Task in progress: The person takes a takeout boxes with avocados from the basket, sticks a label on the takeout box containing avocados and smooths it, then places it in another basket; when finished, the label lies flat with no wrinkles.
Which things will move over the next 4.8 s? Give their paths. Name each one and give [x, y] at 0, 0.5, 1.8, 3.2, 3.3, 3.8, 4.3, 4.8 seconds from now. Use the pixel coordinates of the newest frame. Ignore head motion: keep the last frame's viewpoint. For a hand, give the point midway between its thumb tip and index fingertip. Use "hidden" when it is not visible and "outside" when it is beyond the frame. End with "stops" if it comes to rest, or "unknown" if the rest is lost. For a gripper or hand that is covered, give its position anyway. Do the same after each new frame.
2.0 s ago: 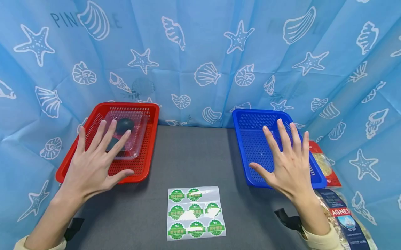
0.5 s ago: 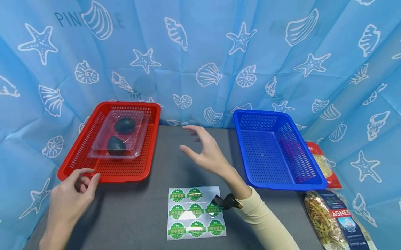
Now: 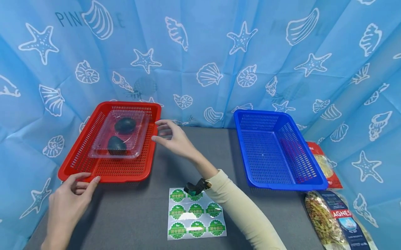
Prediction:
clear plastic takeout box with avocados: [121, 134] [121, 134] [117, 133] [115, 133] [116, 133] [143, 131] [187, 138] [203, 149]
right hand: [158, 131] [146, 124] [131, 132] [135, 127] [137, 126] [169, 125] [213, 128] [230, 137]

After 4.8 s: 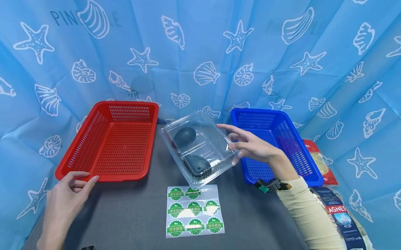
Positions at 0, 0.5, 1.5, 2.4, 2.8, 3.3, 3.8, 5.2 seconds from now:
clear plastic takeout box with avocados: [200, 147] [197, 155] [196, 153] [192, 151] stops
left hand: [96, 177] [139, 157] [148, 157] [146, 163] unknown
right hand: [227, 136] [228, 139] [216, 132] [208, 132] [207, 132] [208, 132] [210, 127] [204, 187]

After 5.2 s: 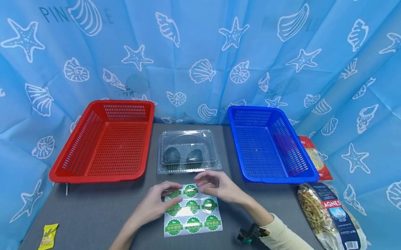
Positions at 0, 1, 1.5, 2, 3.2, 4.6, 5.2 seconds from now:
right hand: [201, 185] [196, 190] [195, 188] [196, 189] [197, 186] [196, 191] [203, 189]

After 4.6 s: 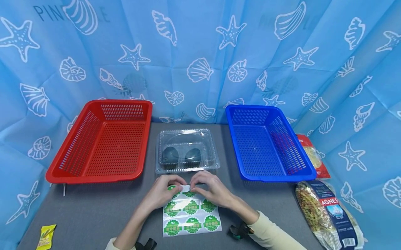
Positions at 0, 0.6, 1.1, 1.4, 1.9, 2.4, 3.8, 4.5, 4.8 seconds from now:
round green label: [187, 189] [194, 186] [189, 180] [188, 180] [187, 174] [186, 169] [187, 143] stops
left hand: [188, 187] [185, 187] [187, 184] [187, 181] [185, 178] [182, 173] [184, 144] stops
right hand: [194, 191] [202, 189] [200, 183] [199, 182] [196, 175] [198, 169] [198, 142] stops

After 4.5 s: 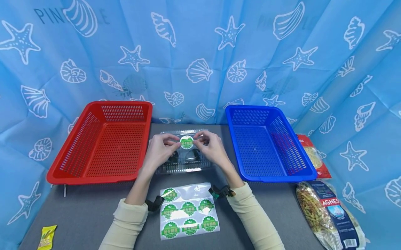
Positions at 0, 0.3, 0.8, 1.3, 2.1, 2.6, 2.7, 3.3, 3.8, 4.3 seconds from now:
left hand: [184, 142] [185, 142] [185, 144] [185, 144] [185, 146] [185, 146] [185, 146] [196, 149] [193, 149] [186, 146]

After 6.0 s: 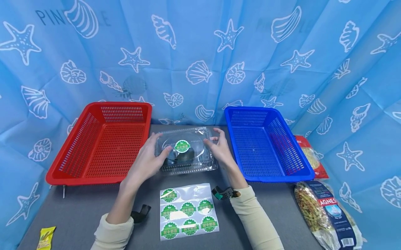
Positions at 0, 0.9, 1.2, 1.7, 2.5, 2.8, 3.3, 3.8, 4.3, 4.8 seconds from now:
clear plastic takeout box with avocados: [184, 150] [177, 155] [177, 155] [179, 151] [198, 129] [216, 125] [250, 124] [267, 128] [267, 130] [264, 134]
round green label: [182, 147] [175, 149] [176, 149] [175, 147] [196, 122] [215, 119] [251, 116] [267, 119] [268, 122] [261, 127]
left hand: [170, 140] [158, 142] [156, 144] [153, 147] [152, 148] [152, 148] stops
right hand: [213, 134] [205, 138] [203, 140] [204, 139] [233, 118] [254, 113] [288, 118] [303, 127] [300, 133] [292, 136]

